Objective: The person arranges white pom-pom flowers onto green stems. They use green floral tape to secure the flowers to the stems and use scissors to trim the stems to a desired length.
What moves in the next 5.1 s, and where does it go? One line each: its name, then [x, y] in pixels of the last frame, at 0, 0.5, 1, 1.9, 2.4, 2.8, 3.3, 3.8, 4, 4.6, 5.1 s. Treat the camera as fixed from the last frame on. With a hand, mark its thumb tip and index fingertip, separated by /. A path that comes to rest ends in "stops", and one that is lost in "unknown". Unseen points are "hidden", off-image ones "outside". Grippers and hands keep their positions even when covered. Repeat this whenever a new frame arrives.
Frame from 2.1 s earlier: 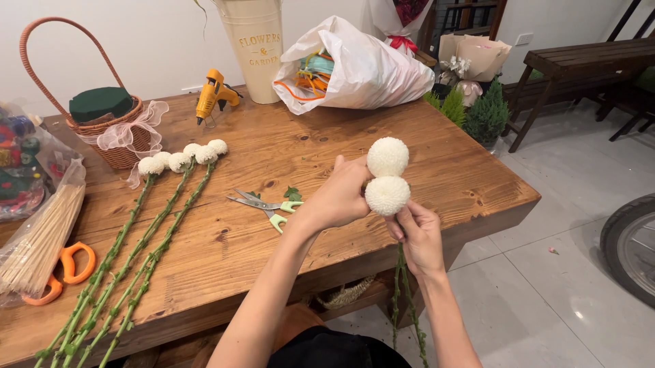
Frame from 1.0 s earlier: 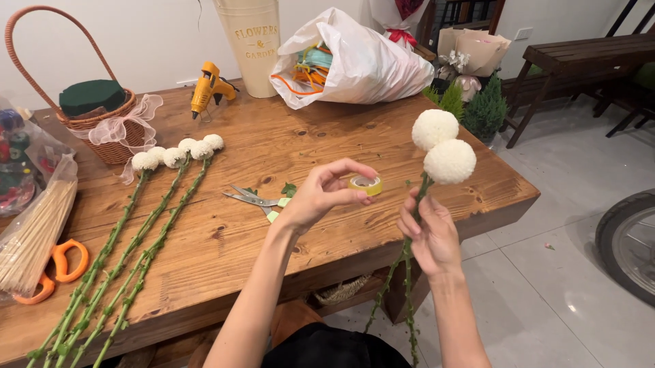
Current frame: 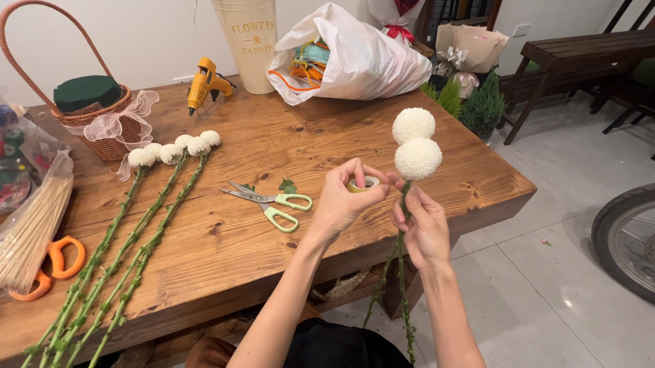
pair of white pom-pom flowers on green stems: [417, 149] [424, 145] [416, 147] [403, 150] [408, 150] [424, 155] [408, 167] [408, 149] [416, 146] [439, 145] [474, 157]
small yellowish tape roll: [363, 185] [360, 185] [352, 183] [382, 188] [384, 183] [381, 184] [374, 179] [408, 182] [420, 181] [439, 196] [461, 213]
left hand: [395, 190]/[364, 192] [395, 191]/[364, 186] [379, 190]/[378, 185] [416, 183]/[390, 194] [415, 188]/[400, 165] [414, 192]/[417, 181] [401, 198]/[411, 189] [389, 186]/[393, 178] [407, 207]/[413, 203] [459, 211]/[464, 197] [466, 231]/[454, 203]
right hand: [411, 184]/[394, 175] [416, 187]/[401, 180] [414, 187]/[401, 179] [408, 191]/[397, 185] [410, 192]/[397, 189] [416, 194]/[403, 199] [403, 204]/[390, 205] [404, 192]/[390, 185] [413, 195]/[404, 184] [423, 198]/[412, 192] [436, 189]/[420, 188]

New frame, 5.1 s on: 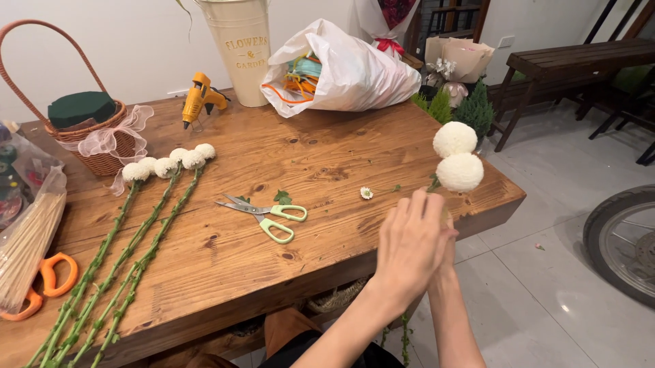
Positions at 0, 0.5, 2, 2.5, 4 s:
pair of white pom-pom flowers on green stems: [458, 163] [432, 167] [424, 161] [428, 179] [431, 191]
small yellowish tape roll: [446, 217] [392, 210] [381, 208] [393, 220] [410, 226]
left hand: [452, 235]/[439, 207] [412, 206]/[408, 200] [411, 203]/[412, 194] [419, 222]/[419, 218] [433, 234]/[416, 201]
right hand: [423, 194]/[407, 194] [424, 198]/[411, 200] [413, 207]/[398, 211] [420, 221]/[417, 244] [435, 215]/[423, 212]

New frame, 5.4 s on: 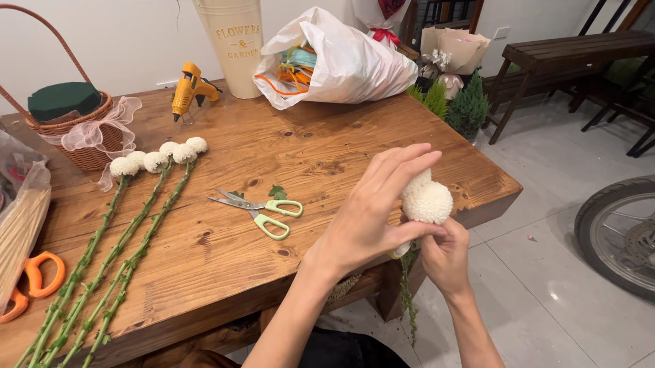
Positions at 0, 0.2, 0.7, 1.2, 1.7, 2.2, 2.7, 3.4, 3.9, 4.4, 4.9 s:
pair of white pom-pom flowers on green stems: [424, 196] [424, 196] [436, 192] [432, 195] [446, 180] [442, 173] [447, 168] [445, 173] [465, 169] [473, 132] [444, 121]
small yellowish tape roll: [401, 249] [401, 249] [404, 233] [397, 227] [413, 225] [410, 223] [378, 234] [377, 221] [381, 207] [411, 200] [401, 192]
left hand: [442, 229]/[436, 156] [442, 231]/[438, 158] [450, 238]/[405, 226] [451, 225]/[432, 226] [418, 240]/[391, 231] [400, 231]/[410, 215] [384, 231]/[399, 221] [408, 221]/[410, 218] [423, 213]/[424, 200] [452, 204]/[454, 189] [437, 188]/[442, 179]
right hand: [425, 223]/[415, 228] [418, 222]/[409, 212] [423, 214]/[425, 209] [423, 213]/[423, 218] [431, 203]/[421, 208] [428, 199]/[418, 202] [432, 195]/[420, 192] [433, 199]/[420, 203] [440, 196]/[425, 187] [484, 183]/[459, 156] [444, 203]/[419, 211]

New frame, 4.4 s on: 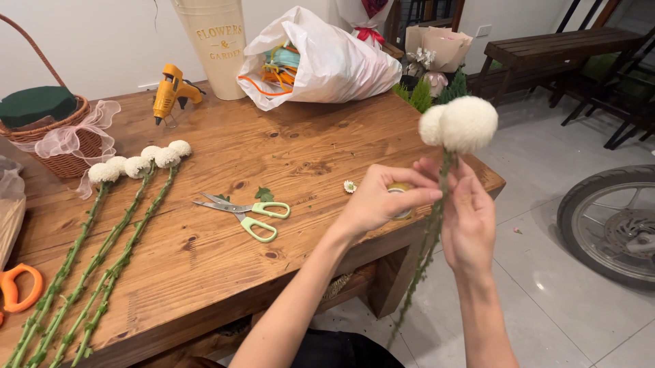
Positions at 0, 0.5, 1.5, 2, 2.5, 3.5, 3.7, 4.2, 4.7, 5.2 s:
pair of white pom-pom flowers on green stems: [457, 128] [429, 117] [430, 148] [389, 123] [419, 120] [432, 117] [435, 114] [421, 108] [420, 108] [418, 128]
small yellowish tape roll: [399, 196] [389, 188] [394, 211] [388, 200] [383, 200] [380, 194] [390, 202] [387, 196] [380, 201] [380, 193]
left hand: [439, 199]/[441, 185] [424, 184]/[429, 174] [423, 221]/[426, 221] [409, 194]/[403, 186] [414, 216]/[410, 190] [414, 196]/[413, 180] [414, 210]/[421, 206] [411, 196]/[405, 192] [410, 201]/[418, 189] [409, 198]/[410, 184]
right hand: [469, 178]/[444, 151] [432, 199]/[407, 207] [424, 227]/[437, 260] [413, 199]/[389, 194] [428, 197]/[416, 221] [415, 199]/[403, 224] [422, 214]/[426, 239] [406, 200]/[385, 196] [424, 203]/[416, 222] [415, 201]/[388, 216]

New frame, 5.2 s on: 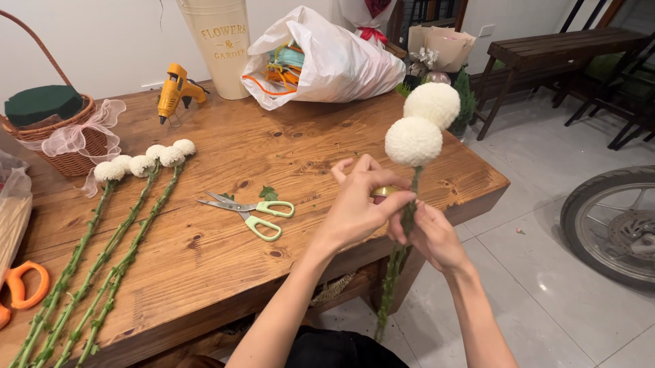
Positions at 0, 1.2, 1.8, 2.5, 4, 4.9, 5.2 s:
pair of white pom-pom flowers on green stems: [421, 129] [447, 143] [471, 125] [564, 91] [522, 38] outside [329, 1]
small yellowish tape roll: [383, 193] [396, 206] [389, 210] [444, 188] [436, 162] [370, 90] [336, 52]
left hand: [412, 198]/[413, 185] [415, 204]/[416, 197] [421, 223]/[426, 207] [482, 193]/[489, 187] [472, 168]/[465, 156] [425, 102]/[413, 90] [327, 21]/[327, 20]
right hand: [418, 202]/[390, 217] [408, 191]/[412, 177] [437, 195]/[427, 210] [507, 174]/[494, 192] [467, 140]/[456, 139] [415, 68]/[412, 76] [341, 18]/[358, 27]

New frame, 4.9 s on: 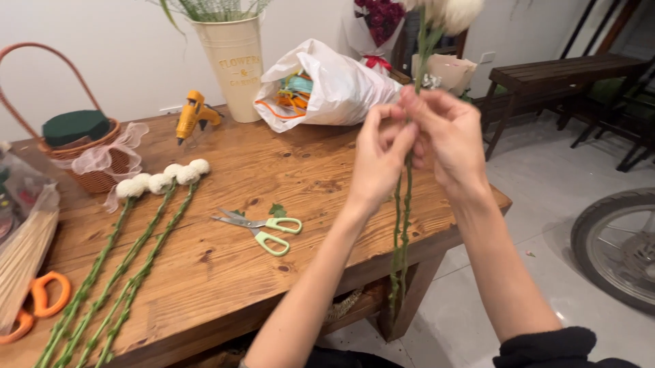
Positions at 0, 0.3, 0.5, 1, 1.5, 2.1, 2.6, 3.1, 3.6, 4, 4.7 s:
pair of white pom-pom flowers on green stems: [435, 15] [331, 40] [304, 61] [260, 188] [255, 175] [267, 166] [308, 166] [289, 147] [253, 167] [262, 189] [179, 259]
small yellowish tape roll: [367, 110] [339, 80] [299, 149] [240, 253] [230, 232] [249, 204] [272, 203] [284, 196] stops
scissors with light green handles: [255, 225] [255, 225] [255, 225] [255, 225] [261, 225] [288, 237] [290, 215] [306, 210] stops
left hand: [416, 123]/[406, 112] [328, 56]/[329, 54] [251, 119]/[255, 120] [224, 225]/[228, 225] [223, 209]/[224, 212] [241, 193]/[239, 201] [272, 189]/[271, 191] [250, 183]/[254, 186] [224, 229]/[228, 240] [204, 237]/[227, 253] [136, 303]/[150, 319]
right hand: [406, 93]/[405, 100] [340, 54]/[355, 60] [253, 133]/[258, 158] [246, 249]/[241, 262] [285, 246]/[274, 219] [326, 218]/[278, 255] [318, 206]/[279, 227] [297, 224]/[305, 219] [249, 225]/[237, 223] [229, 233]/[220, 234] [137, 317]/[138, 294]

